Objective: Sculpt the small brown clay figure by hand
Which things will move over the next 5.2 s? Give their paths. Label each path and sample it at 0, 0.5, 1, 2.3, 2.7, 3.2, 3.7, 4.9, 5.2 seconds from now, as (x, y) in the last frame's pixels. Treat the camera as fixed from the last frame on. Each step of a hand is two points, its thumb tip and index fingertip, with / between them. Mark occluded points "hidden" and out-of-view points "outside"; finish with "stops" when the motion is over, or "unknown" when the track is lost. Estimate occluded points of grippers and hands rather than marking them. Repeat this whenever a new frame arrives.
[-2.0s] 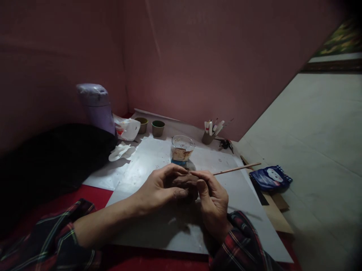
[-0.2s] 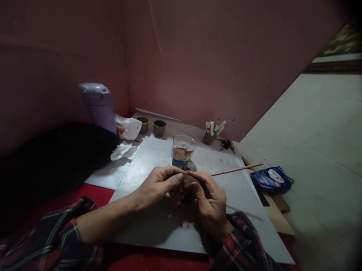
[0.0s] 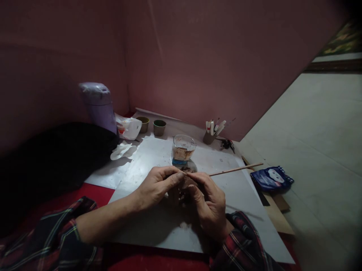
small brown clay piece: (187, 181) (188, 178) (187, 181) (188, 184) (187, 184) (179, 186) (183, 184) (187, 181) (179, 182)
left hand: (186, 176)/(187, 183) (184, 174)/(190, 177) (191, 190)/(191, 174) (186, 186)/(191, 177) (188, 194)/(190, 181) (189, 192)/(188, 187) (190, 196)/(191, 180) (180, 170)/(178, 162) (184, 174)/(183, 175)
right hand: (191, 187)/(187, 176) (196, 180)/(191, 173) (197, 177)/(194, 172) (199, 185)/(195, 172) (198, 182)/(193, 174) (191, 188)/(188, 185) (197, 179)/(193, 181) (192, 190)/(195, 178) (182, 203)/(182, 193)

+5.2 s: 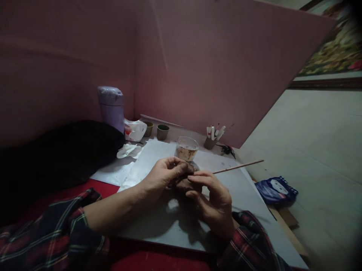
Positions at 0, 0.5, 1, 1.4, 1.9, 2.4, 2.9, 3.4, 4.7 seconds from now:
small brown clay piece: (186, 173) (189, 176) (190, 175) (189, 175) (189, 175) (189, 174) (192, 175) (190, 175) (169, 203)
clear glass cup of water with blue base: (187, 149) (187, 149) (187, 149) (187, 149) (187, 149) (187, 149) (187, 149) (187, 149) (179, 147)
left hand: (190, 165)/(189, 168) (191, 166)/(191, 165) (190, 164)/(187, 157) (191, 166)/(194, 161) (201, 193)/(196, 164) (197, 176)/(198, 163) (199, 177)/(197, 168) (197, 175)/(196, 172) (175, 146)/(177, 147)
right hand: (189, 193)/(189, 182) (194, 183)/(200, 165) (196, 182)/(199, 173) (195, 182)/(199, 174) (196, 180)/(205, 169) (193, 182)/(198, 162) (194, 182)/(197, 172) (195, 180)/(194, 179) (173, 209)/(174, 203)

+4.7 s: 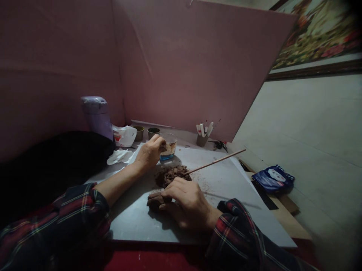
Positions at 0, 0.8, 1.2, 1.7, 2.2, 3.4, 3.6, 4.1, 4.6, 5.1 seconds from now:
small brown clay piece: (157, 201) (157, 201) (152, 206) (149, 206) (152, 202) (183, 177) (178, 177) (177, 175) (176, 175) (174, 171)
clear glass cup of water with blue base: (167, 148) (166, 142) (161, 135) (170, 127) (174, 136) (169, 138) stops
left hand: (163, 146)/(165, 148) (160, 142)/(161, 143) (155, 135)/(156, 136) (167, 124)/(168, 125) (176, 135)/(175, 129) (181, 184)/(183, 174) (179, 184)/(182, 173) (169, 177)/(174, 178) (171, 171)/(178, 156) (170, 175)/(177, 167)
right hand: (160, 206)/(162, 201) (161, 206)/(163, 200) (156, 216)/(157, 207) (154, 216)/(154, 213) (156, 212)/(160, 211) (181, 175)/(181, 174) (183, 174)/(179, 172) (191, 169)/(184, 170) (175, 180)/(176, 170) (179, 174)/(180, 166)

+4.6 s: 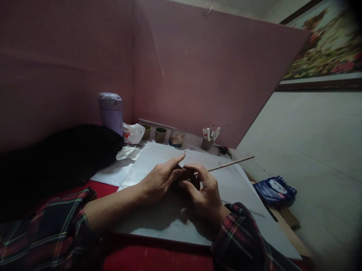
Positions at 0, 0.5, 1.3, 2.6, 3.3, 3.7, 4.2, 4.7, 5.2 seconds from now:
left hand: (181, 171)/(188, 157) (178, 175)/(186, 167) (178, 171)/(184, 171) (181, 173)/(182, 179) (176, 172)/(184, 168) (180, 173)/(185, 175) (186, 184)/(189, 168) (184, 179)/(186, 176) (183, 176)/(186, 178)
right hand: (183, 181)/(185, 170) (189, 174)/(189, 167) (188, 177)/(186, 173) (187, 179)/(183, 174) (185, 179)/(190, 162) (187, 180)/(185, 173) (191, 174)/(190, 167) (189, 177)/(190, 172) (188, 179)/(185, 175)

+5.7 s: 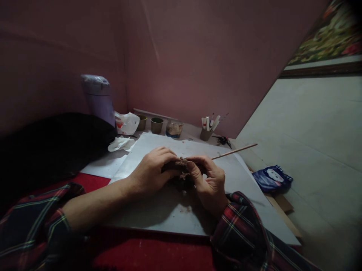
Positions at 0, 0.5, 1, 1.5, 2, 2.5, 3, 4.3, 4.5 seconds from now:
small brown clay piece: (178, 166) (179, 160) (179, 158) (185, 161) (179, 163) (178, 166) (180, 163) (177, 168) (176, 168)
left hand: (179, 169)/(182, 165) (174, 160)/(177, 159) (178, 158)/(178, 155) (179, 165)/(180, 161) (182, 168)/(182, 156) (185, 165)/(180, 160) (184, 173)/(184, 155) (184, 173)/(182, 168) (183, 173)/(181, 170)
right hand: (188, 164)/(186, 162) (191, 162)/(187, 157) (186, 165)/(184, 159) (192, 162)/(191, 157) (185, 170)/(183, 153) (172, 180)/(183, 152) (184, 171)/(186, 151) (180, 176)/(179, 165) (180, 177)/(178, 166)

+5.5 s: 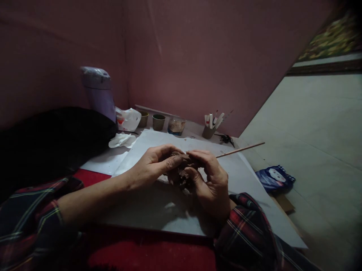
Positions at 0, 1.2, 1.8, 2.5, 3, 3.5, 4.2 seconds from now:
left hand: (184, 158)/(188, 159) (186, 163)/(188, 154) (186, 166)/(184, 159) (186, 163)/(187, 157) (184, 164)/(183, 159) (186, 167)/(186, 147) (183, 164)/(185, 160)
right hand: (188, 168)/(189, 154) (190, 167)/(190, 154) (189, 166)/(188, 157) (191, 165)/(189, 156) (188, 166)/(187, 159) (192, 167)/(191, 153) (186, 169)/(184, 160)

